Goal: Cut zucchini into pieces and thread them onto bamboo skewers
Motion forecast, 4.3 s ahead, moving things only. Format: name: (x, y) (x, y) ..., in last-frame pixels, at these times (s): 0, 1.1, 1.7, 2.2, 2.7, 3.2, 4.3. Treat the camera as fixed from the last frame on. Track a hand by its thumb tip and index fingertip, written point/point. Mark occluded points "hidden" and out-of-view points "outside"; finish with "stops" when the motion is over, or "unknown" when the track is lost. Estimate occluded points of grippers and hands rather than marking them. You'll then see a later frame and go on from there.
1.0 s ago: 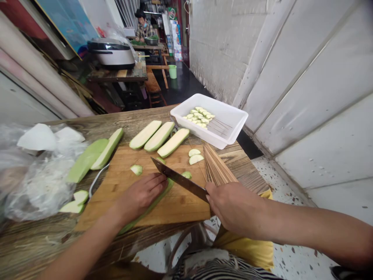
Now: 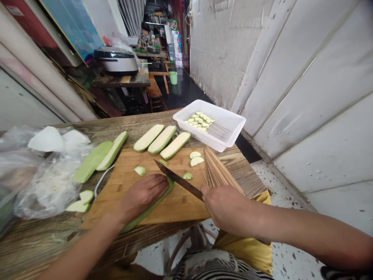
cleaver with wooden handle: (186, 184) (183, 188) (182, 188) (181, 191) (178, 189) (180, 195) (176, 196)
left hand: (163, 190)/(170, 186) (161, 190)/(168, 187) (162, 191)/(167, 188) (157, 194)/(166, 189) (157, 194)/(164, 189) (158, 194)/(164, 190) (157, 197)/(162, 193)
right hand: (214, 206)/(206, 199) (206, 204)/(201, 201) (202, 202)/(203, 202) (199, 202)/(200, 203) (200, 206)/(200, 205) (199, 208)/(198, 208) (198, 212)/(196, 210)

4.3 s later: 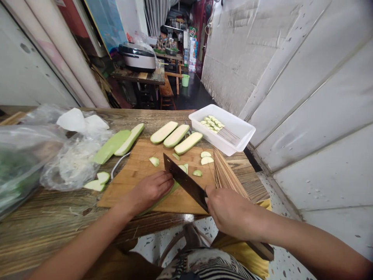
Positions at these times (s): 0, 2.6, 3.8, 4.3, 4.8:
cleaver with wooden handle: (192, 187) (185, 193) (183, 195) (181, 195) (179, 197)
left hand: (171, 187)/(175, 184) (164, 191)/(169, 191) (159, 197)/(165, 194) stops
right hand: (211, 204)/(209, 203) (203, 208)/(201, 207) (201, 208)/(199, 209) (204, 217)/(202, 217) (200, 215)/(197, 213)

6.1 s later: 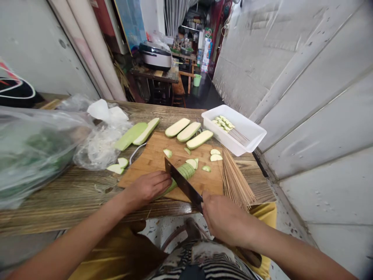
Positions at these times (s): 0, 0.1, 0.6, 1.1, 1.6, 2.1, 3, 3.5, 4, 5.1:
cleaver with wooden handle: (190, 191) (190, 190) (188, 191) (186, 191) (187, 188) (195, 179) (197, 183) (195, 185) stops
green zucchini half: (174, 183) (174, 182) (173, 183) (173, 182) (172, 180) (180, 175) (183, 174) (186, 169) stops
right hand: (205, 207)/(203, 207) (205, 205)/(204, 207) (208, 212)/(207, 215) (207, 210)/(199, 204) (207, 206)/(203, 204) (217, 197)/(212, 196) (221, 201)/(219, 202) (218, 205)/(212, 203) (223, 207)/(216, 205) (224, 212)/(214, 206)

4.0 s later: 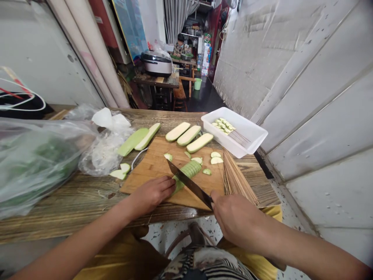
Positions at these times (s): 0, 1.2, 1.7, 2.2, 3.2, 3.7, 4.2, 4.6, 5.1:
cleaver with wooden handle: (195, 189) (193, 189) (194, 192) (191, 192) (190, 195) (190, 198) (188, 197) (186, 201) (185, 202)
right hand: (223, 212)/(216, 209) (223, 216)/(214, 211) (215, 208)/(213, 214) (221, 220)/(213, 219) (216, 218)/(210, 217) (209, 214)/(208, 216) (212, 220)/(211, 221) (210, 219)/(207, 222) (217, 231)/(207, 225)

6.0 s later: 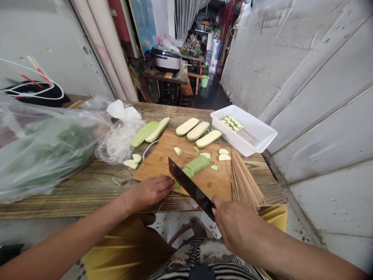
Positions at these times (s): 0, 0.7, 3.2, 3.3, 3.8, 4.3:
cleaver with wooden handle: (197, 194) (194, 195) (128, 116) (123, 119) (121, 127) (119, 135)
left hand: (165, 192)/(176, 190) (165, 192)/(176, 190) (160, 172)/(163, 163) (161, 173)/(165, 164) (164, 178)/(170, 174) unknown
right hand: (222, 220)/(216, 218) (216, 212)/(212, 214) (117, 118)/(117, 122) (109, 122)/(110, 125) unknown

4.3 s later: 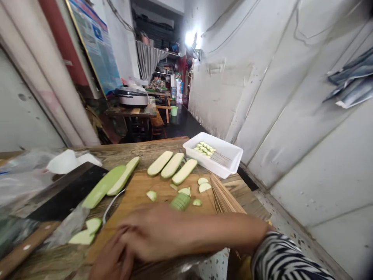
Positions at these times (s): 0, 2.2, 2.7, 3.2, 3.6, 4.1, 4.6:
green zucchini half: (178, 204) (178, 204) (187, 196) (190, 195) (191, 195) stops
bamboo skewer with two zucchini slices: (204, 184) hidden (226, 196) (229, 200) (227, 201) (229, 200) (232, 199)

